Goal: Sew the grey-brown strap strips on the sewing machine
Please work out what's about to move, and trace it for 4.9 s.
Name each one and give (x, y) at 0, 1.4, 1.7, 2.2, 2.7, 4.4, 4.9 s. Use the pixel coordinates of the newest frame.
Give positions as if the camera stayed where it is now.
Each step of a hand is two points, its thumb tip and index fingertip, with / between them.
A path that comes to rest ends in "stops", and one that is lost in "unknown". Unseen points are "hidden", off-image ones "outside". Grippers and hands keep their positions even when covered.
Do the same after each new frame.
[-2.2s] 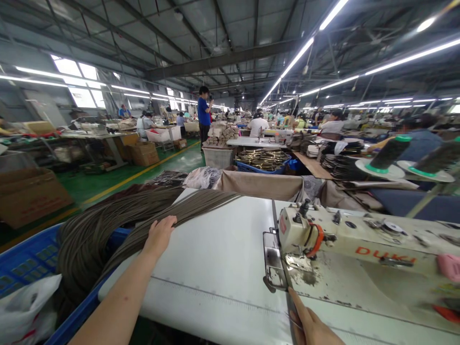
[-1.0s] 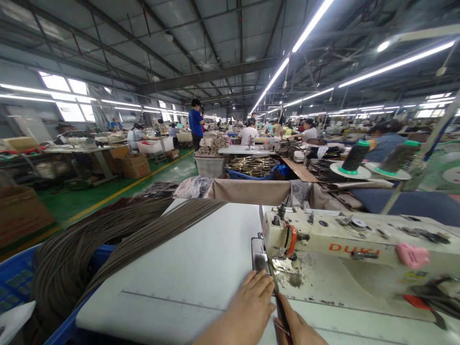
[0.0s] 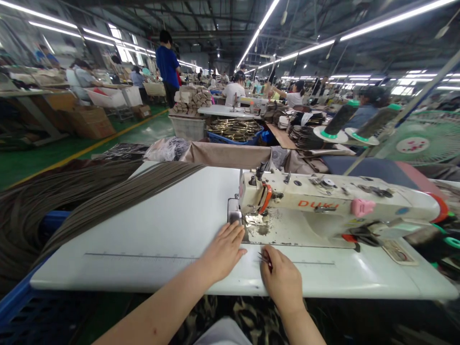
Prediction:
grey-brown strap strip: (241, 206) (240, 182) (231, 184) (219, 192) (221, 200) (190, 234) (241, 267)
left hand: (246, 249)/(248, 230) (242, 211)/(248, 205) (240, 213)/(242, 211) (236, 221)/(237, 221) (239, 230)/(241, 229) (245, 257)/(252, 245) (247, 256)/(248, 246)

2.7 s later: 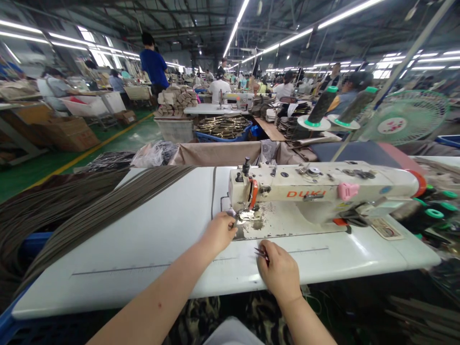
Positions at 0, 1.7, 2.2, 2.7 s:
grey-brown strap strip: (213, 199) (184, 238) (239, 263) (238, 258)
small thread snips: (262, 254) hidden hidden outside
left hand: (234, 228)/(236, 226) (242, 253)/(248, 241) (244, 252)/(244, 242) (241, 253)/(240, 240)

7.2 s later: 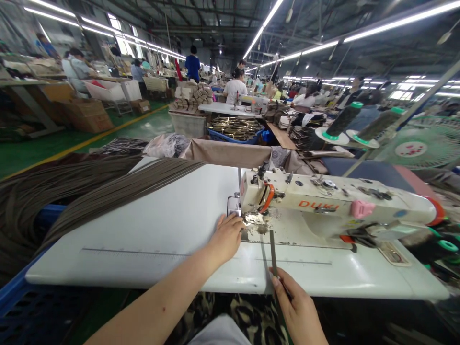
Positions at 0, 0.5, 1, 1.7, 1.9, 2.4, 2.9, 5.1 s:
grey-brown strap strip: (239, 192) (240, 182) (241, 180) (239, 180) (235, 179) (211, 185) (195, 195) hidden
grey-brown strap strip: (274, 261) (253, 255) (246, 239) (245, 238) (246, 235) (231, 233) (221, 218) (244, 219)
small thread snips: hidden (264, 274) (253, 253) (253, 250) (255, 248) (234, 247) (224, 239) (248, 256)
left hand: (238, 232)/(246, 228) (239, 207)/(243, 199) (244, 203)/(245, 194) (241, 201)/(243, 199) (238, 194)/(237, 197) (220, 205)/(216, 207) (203, 227)/(202, 226) unknown
right hand: (273, 278)/(268, 269) (257, 265)/(254, 248) (249, 250)/(246, 239) (249, 247)/(247, 234) (253, 247)/(251, 236) (232, 236)/(227, 244) (221, 225)/(215, 236) (248, 251)/(246, 236)

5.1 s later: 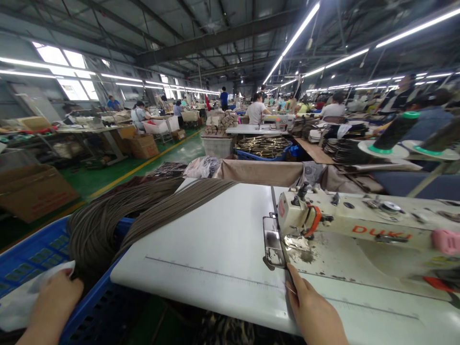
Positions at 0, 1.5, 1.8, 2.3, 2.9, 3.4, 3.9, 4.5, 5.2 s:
grey-brown strap strip: (282, 244) (285, 252) (285, 255) (284, 253) (279, 229) (277, 223) (276, 213) (275, 204) (258, 208)
small thread snips: (292, 289) hidden (295, 293) (311, 297) (310, 296) (310, 298) stops

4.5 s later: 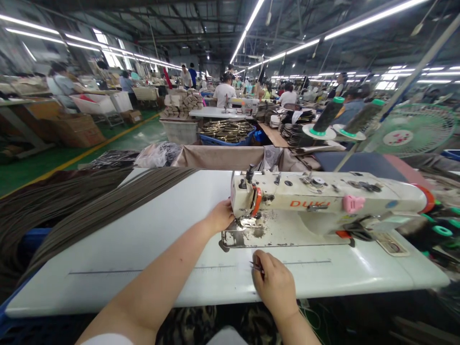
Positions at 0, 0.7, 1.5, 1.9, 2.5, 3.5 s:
grey-brown strap strip: (233, 187) (216, 193) (215, 202) (215, 213) (186, 242) (239, 269)
small thread snips: (257, 267) (257, 268) (256, 266) (257, 268) (341, 319) outside
left hand: (237, 212)/(243, 208) (231, 222)/(232, 223) (238, 239)/(238, 236) (238, 251)/(240, 239) (240, 259)/(246, 250) (243, 255)/(243, 250)
right hand: (262, 265)/(255, 257) (262, 265)/(255, 258) (261, 266)/(255, 260) (261, 267)/(255, 258) (326, 301)/(312, 301) outside

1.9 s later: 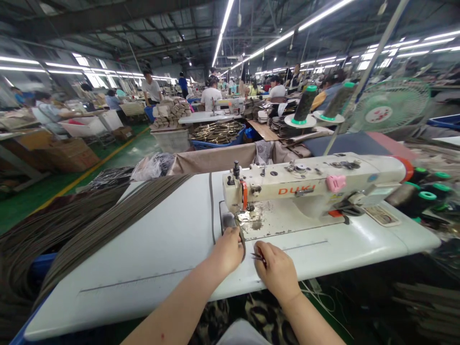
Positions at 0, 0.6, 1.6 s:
grey-brown strap strip: (213, 213) (188, 244) (242, 262)
small thread snips: (259, 258) (340, 291) outside
left hand: (239, 245)/(240, 233) (242, 252)/(247, 243) (245, 248)/(244, 244)
right hand: (262, 256)/(256, 249) (325, 277)/(314, 280) outside

